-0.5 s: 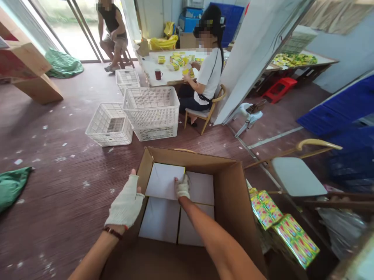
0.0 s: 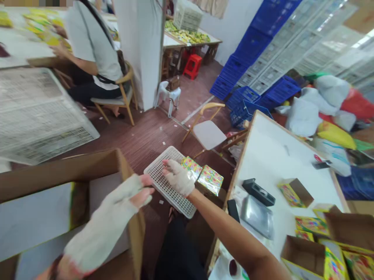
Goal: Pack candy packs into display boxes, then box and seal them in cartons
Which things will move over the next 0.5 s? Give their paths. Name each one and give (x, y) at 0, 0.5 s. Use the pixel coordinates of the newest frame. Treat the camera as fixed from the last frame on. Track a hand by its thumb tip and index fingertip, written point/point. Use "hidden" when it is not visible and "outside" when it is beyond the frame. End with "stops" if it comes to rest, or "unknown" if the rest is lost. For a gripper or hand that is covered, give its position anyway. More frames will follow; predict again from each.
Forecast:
left hand: (149, 190)/(147, 178) (189, 172)/(188, 171)
right hand: (163, 171)/(161, 161) (193, 165)/(195, 163)

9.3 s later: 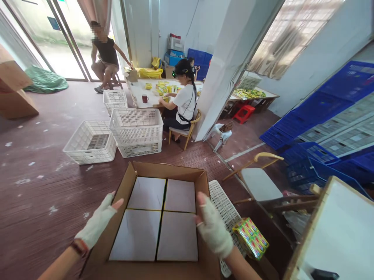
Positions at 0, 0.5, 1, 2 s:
brown cardboard carton: (158, 222) (161, 223) (162, 227) (166, 212)
left hand: (123, 198)/(114, 189) (166, 217)/(157, 204) (167, 237)/(160, 222) (162, 203)/(158, 192)
right hand: (196, 218)/(197, 199) (177, 221)/(170, 214) (170, 179)/(169, 178) (166, 215)/(164, 202)

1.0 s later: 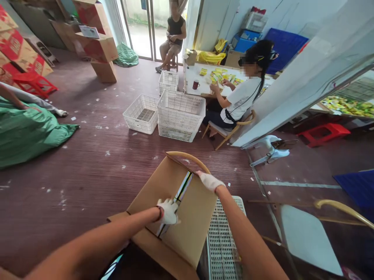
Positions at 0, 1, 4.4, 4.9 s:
brown cardboard carton: (174, 214) (185, 214) (180, 216) (171, 209)
yellow tape dispenser: hidden hidden (155, 160) (187, 182)
left hand: (176, 226)/(173, 207) (179, 191)/(179, 180) (181, 199)/(183, 185) (179, 193)/(182, 184)
right hand: (196, 175)/(194, 172) (179, 203)/(181, 191) (153, 164)/(159, 160) unknown

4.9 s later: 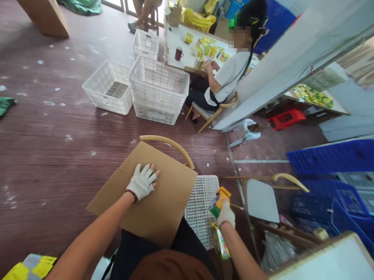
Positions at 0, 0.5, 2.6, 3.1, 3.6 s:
brown cardboard carton: (149, 194) (155, 193) (150, 189) (155, 192) (155, 190)
yellow tape dispenser: (161, 171) (204, 197) (138, 182) (137, 182) (140, 185)
left hand: (153, 181)/(158, 171) (145, 173)/(142, 160) (116, 154)/(115, 158) (119, 166)/(119, 169) (122, 163)/(124, 165)

